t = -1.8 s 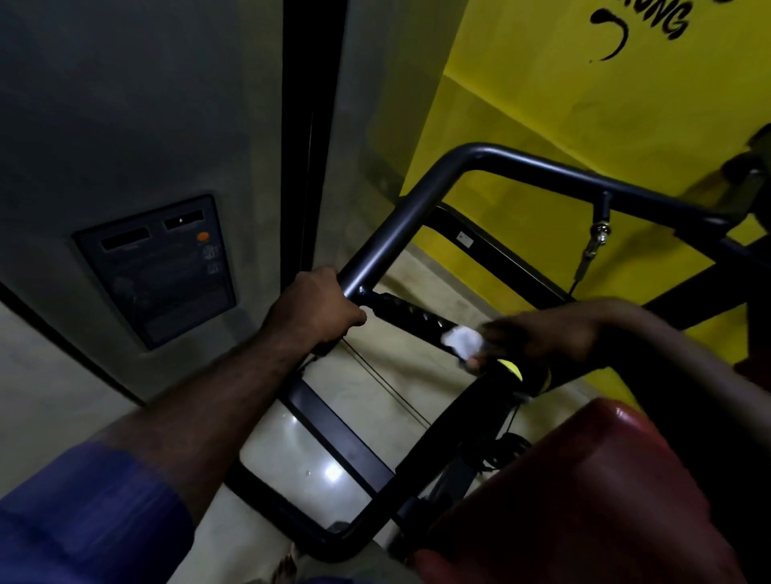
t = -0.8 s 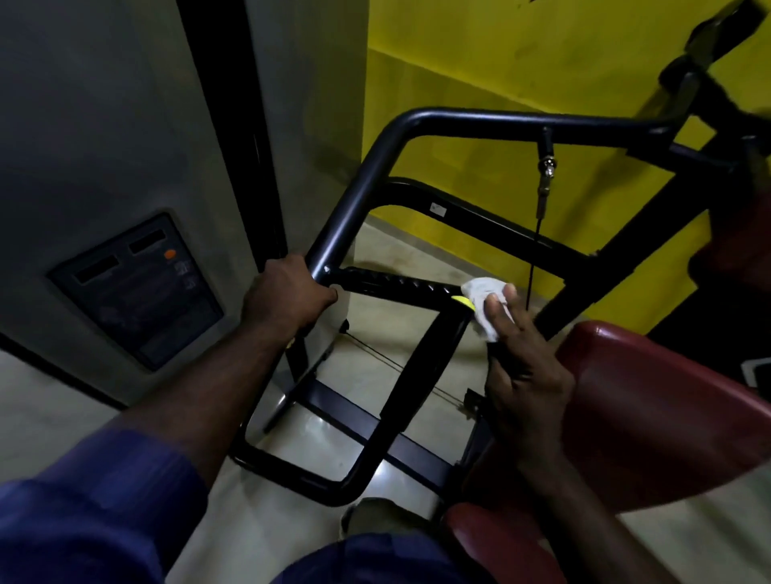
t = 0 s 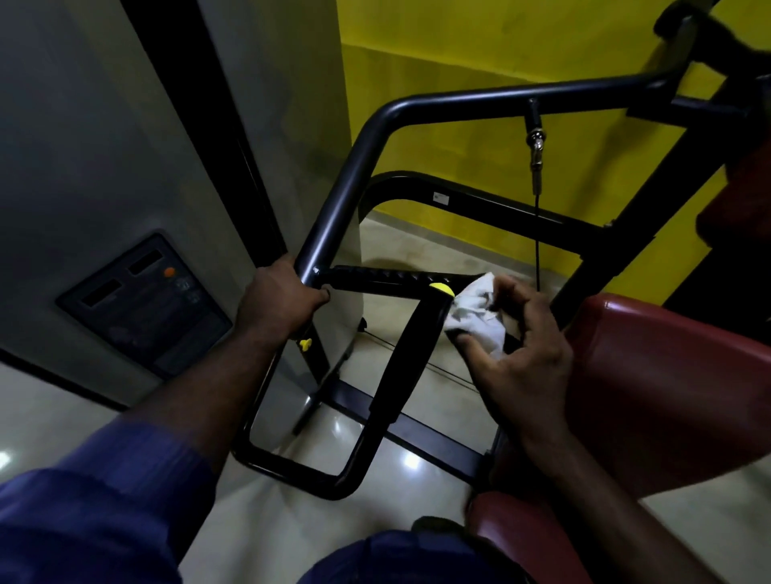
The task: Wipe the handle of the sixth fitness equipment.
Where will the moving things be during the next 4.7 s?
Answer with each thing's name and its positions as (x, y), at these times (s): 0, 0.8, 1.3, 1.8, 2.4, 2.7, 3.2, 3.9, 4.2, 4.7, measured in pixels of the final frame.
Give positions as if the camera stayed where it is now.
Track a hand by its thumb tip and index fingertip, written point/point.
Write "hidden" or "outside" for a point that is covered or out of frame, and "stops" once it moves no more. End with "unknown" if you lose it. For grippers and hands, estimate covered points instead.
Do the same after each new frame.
white wet wipe: (477, 314) (468, 267) (420, 257) (347, 273) (527, 305) outside hidden hidden hidden hidden
left hand: (327, 291)/(302, 275) (327, 293)/(303, 272) (325, 293)/(305, 275) (327, 292)/(304, 273) (391, 277)/(402, 254) (667, 576)/(653, 507) unknown
right hand: (464, 325)/(498, 287) (469, 274)/(458, 287) (403, 265)/(434, 287) (370, 305)/(397, 299) (544, 282)/(531, 276) outside unknown

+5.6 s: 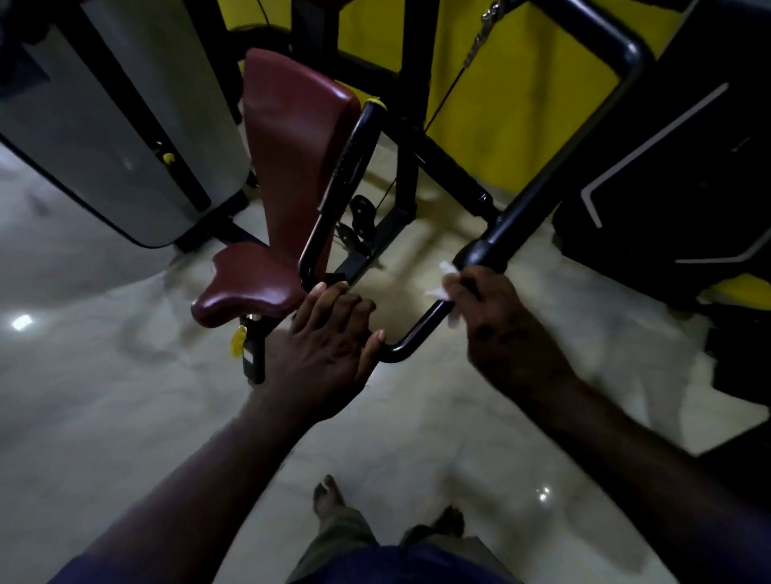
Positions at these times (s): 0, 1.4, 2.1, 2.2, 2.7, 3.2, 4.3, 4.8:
white wet wipe: (447, 289) (350, 319) (302, 252) (304, 234) (332, 228) hidden (398, 329) (355, 80)
left hand: (373, 331)/(359, 301) (285, 264)/(290, 230) (287, 207)/(308, 186) (283, 213)/(304, 194) (289, 211)/(304, 177) (348, 299)/(324, 285) (364, 296)/(336, 286) (308, 141)/(316, 133)
right hand: (470, 306)/(446, 273) (325, 328)/(343, 306) (317, 204)/(329, 231) (321, 184)/(333, 216) (323, 214)/(343, 229) (388, 356)/(386, 338) (411, 354)/(401, 315) (373, 76)/(387, 54)

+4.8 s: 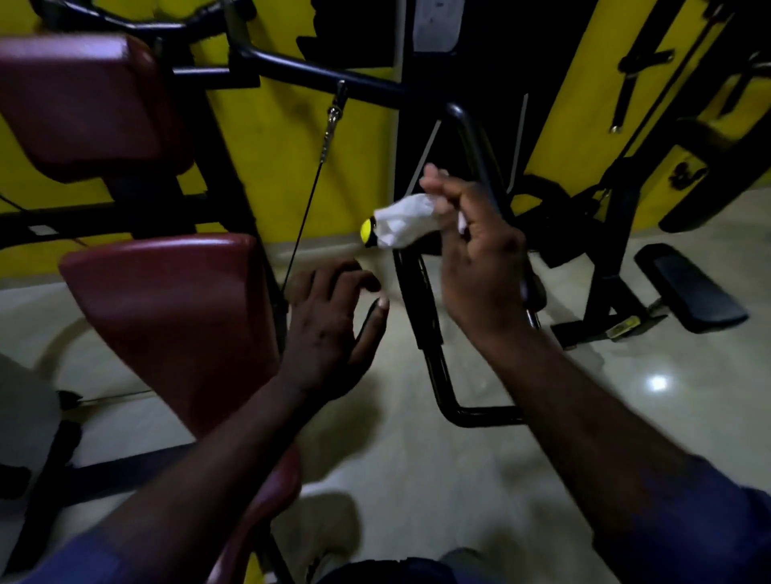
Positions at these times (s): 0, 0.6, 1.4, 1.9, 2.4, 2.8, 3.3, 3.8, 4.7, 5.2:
white wet wipe: (411, 220) (384, 197) (412, 280) (398, 217) (383, 220) (386, 236) (414, 273) (408, 226) (429, 387) (389, 222)
left hand: (378, 297)/(369, 286) (349, 271)/(356, 271) (367, 253)/(373, 251) (351, 289)/(354, 293) (369, 261)/(367, 260) (342, 233)/(361, 217) (371, 229)/(383, 218) (391, 188)/(387, 231) (413, 234)/(405, 227) (402, 262)/(390, 242)
right hand: (444, 209)/(433, 187) (365, 264)/(393, 207) (395, 294)/(413, 264) (391, 211)/(386, 240) (380, 217)/(374, 244) (382, 224)/(391, 237) (403, 270)/(399, 319) (393, 241)/(385, 236) (438, 401)/(434, 384) (401, 244)/(395, 237)

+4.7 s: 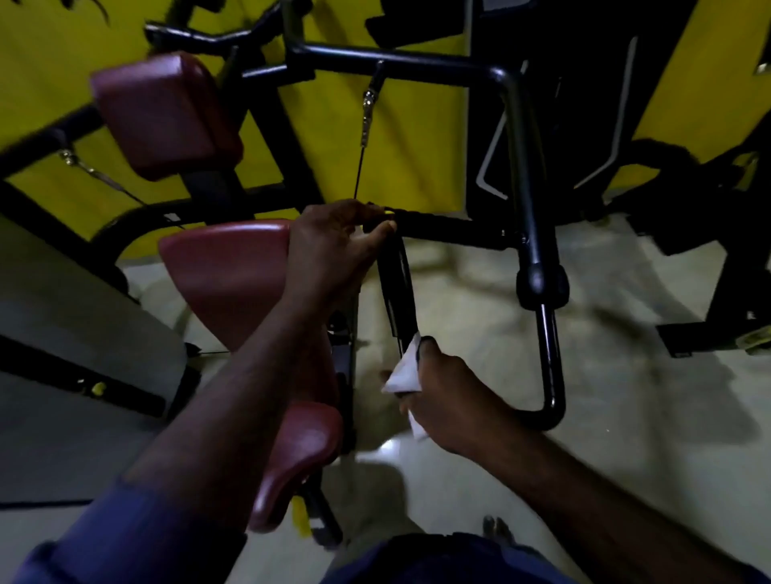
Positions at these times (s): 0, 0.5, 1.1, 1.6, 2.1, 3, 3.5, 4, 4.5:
white wet wipe: (406, 377) (367, 210) (371, 142) (389, 216) (355, 228) (426, 218) (417, 231) (446, 245) (430, 231)
left hand: (390, 222)/(384, 214) (378, 250)/(367, 230) (368, 214)/(369, 226) (364, 216)/(361, 237) (360, 220)/(356, 242) (361, 218)/(374, 245) (364, 213)/(383, 240) (377, 212)/(388, 242) (372, 219)/(394, 242)
right hand: (414, 392)/(410, 375) (379, 232)/(374, 224) (362, 153)/(353, 141) (403, 233)/(362, 191) (359, 240)/(356, 236) (409, 240)/(442, 235) (419, 259)/(443, 244) (458, 257)/(413, 234) (463, 244)/(452, 255)

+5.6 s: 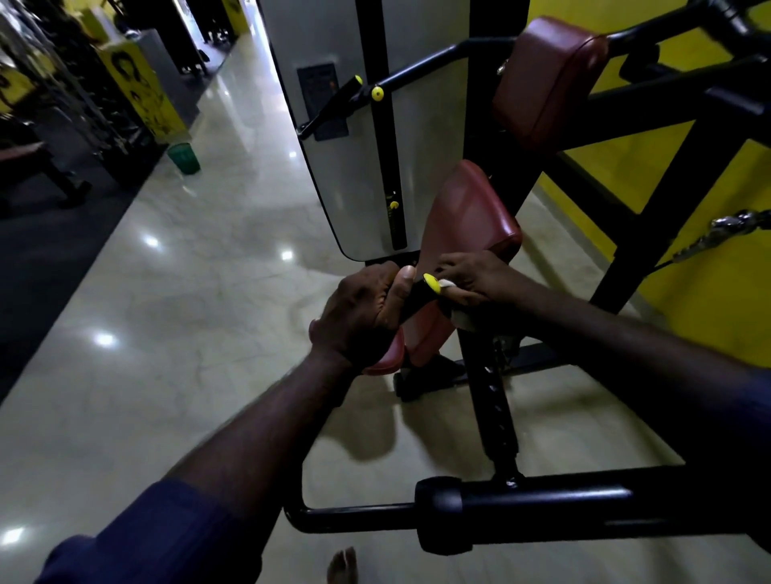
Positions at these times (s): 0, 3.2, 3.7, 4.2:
white wet wipe: (453, 301) hidden hidden (481, 297)

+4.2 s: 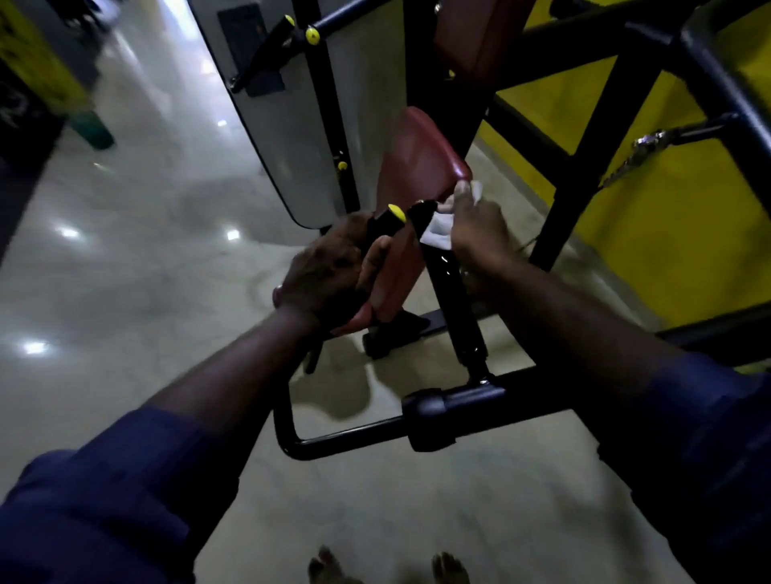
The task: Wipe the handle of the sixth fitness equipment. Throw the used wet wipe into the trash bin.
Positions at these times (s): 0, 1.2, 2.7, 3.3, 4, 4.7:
white wet wipe: (442, 225) outside outside outside outside (31, 69)
left hand: (387, 238)/(383, 220) outside outside outside outside (7, 54)/(7, 58)
right hand: (466, 170)/(444, 197) outside outside outside outside (28, 69)/(35, 70)

